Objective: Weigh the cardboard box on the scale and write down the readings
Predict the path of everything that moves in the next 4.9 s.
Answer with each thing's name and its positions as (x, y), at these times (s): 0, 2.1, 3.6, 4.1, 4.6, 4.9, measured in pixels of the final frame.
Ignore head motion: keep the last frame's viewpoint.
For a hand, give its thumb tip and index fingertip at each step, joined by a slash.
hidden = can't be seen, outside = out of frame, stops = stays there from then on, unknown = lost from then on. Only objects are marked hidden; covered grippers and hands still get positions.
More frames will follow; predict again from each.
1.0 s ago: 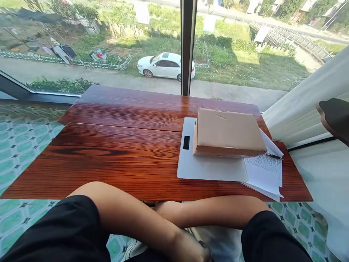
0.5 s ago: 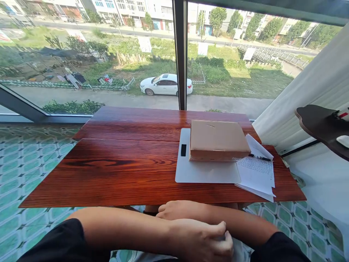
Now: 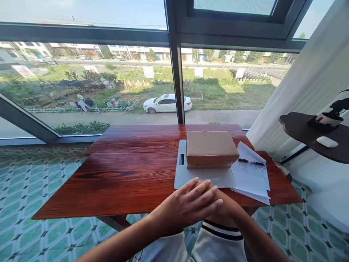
brown cardboard box: (212, 149) (213, 150) (209, 149) (210, 149) (209, 146) (203, 144)
left hand: (203, 206)/(220, 201) (192, 152)/(188, 144) unknown

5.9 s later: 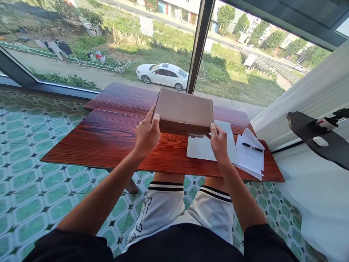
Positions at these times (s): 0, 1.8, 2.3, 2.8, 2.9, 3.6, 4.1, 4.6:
brown cardboard box: (184, 113) (187, 127) stops
black pen: (252, 147) (252, 147) (252, 147) (252, 147) (252, 147) (255, 148) (273, 152) (282, 159)
left hand: (155, 116)/(156, 105) (131, 122)/(127, 107) (178, 127)/(184, 110) (235, 164)/(252, 163) (243, 175)/(258, 173) (256, 178)/(255, 177) (257, 175)/(254, 176) (256, 174)/(255, 174)
right hand: (212, 124)/(207, 132) (194, 135)/(193, 129) (237, 135)/(234, 131) (263, 147)/(261, 145) (261, 149)/(259, 146) (254, 151)/(253, 148) (266, 149)/(265, 153) (269, 153)/(263, 156)

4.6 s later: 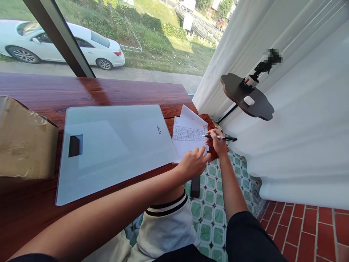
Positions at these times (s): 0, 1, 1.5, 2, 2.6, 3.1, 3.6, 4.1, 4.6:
black pen: (221, 138) (220, 138) (220, 138) (220, 137) (221, 137) (221, 137) (221, 136) (226, 136) (201, 129)
right hand: (212, 131)/(208, 135) (204, 135)/(208, 141) (205, 134)/(209, 140) (205, 134)/(208, 140) (205, 134)/(209, 140) (205, 134)/(209, 140) (206, 134)/(209, 140) (213, 128)/(212, 136) (208, 130)/(209, 126)

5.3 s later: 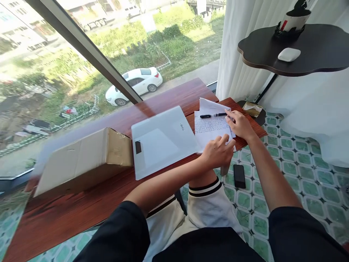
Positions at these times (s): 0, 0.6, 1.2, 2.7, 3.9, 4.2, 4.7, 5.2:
brown cardboard box: (86, 162) (86, 162) (86, 162) (91, 161) (93, 159) (81, 159) (91, 141) (133, 124)
left hand: (231, 148)/(229, 146) (221, 168)/(222, 166) (139, 191)/(139, 194) (85, 186)/(52, 182) (91, 182)/(76, 181) (79, 185)/(62, 185) (90, 169)/(67, 167) (123, 151)/(110, 146)
right hand: (226, 117)/(224, 110) (227, 118)/(224, 112) (229, 117)/(227, 112) (107, 177)/(115, 148) (119, 168)/(116, 152) (114, 168)/(112, 156) (125, 155)/(127, 142) (161, 140)/(164, 130)

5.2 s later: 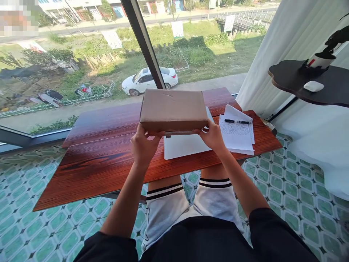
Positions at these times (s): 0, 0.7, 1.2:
brown cardboard box: (174, 111) (194, 115) (196, 115)
left hand: (163, 131)/(152, 125) (180, 132)/(171, 124) (181, 134)/(175, 128)
right hand: (194, 130)/(197, 123) (214, 126)/(213, 119) (216, 126)/(215, 121)

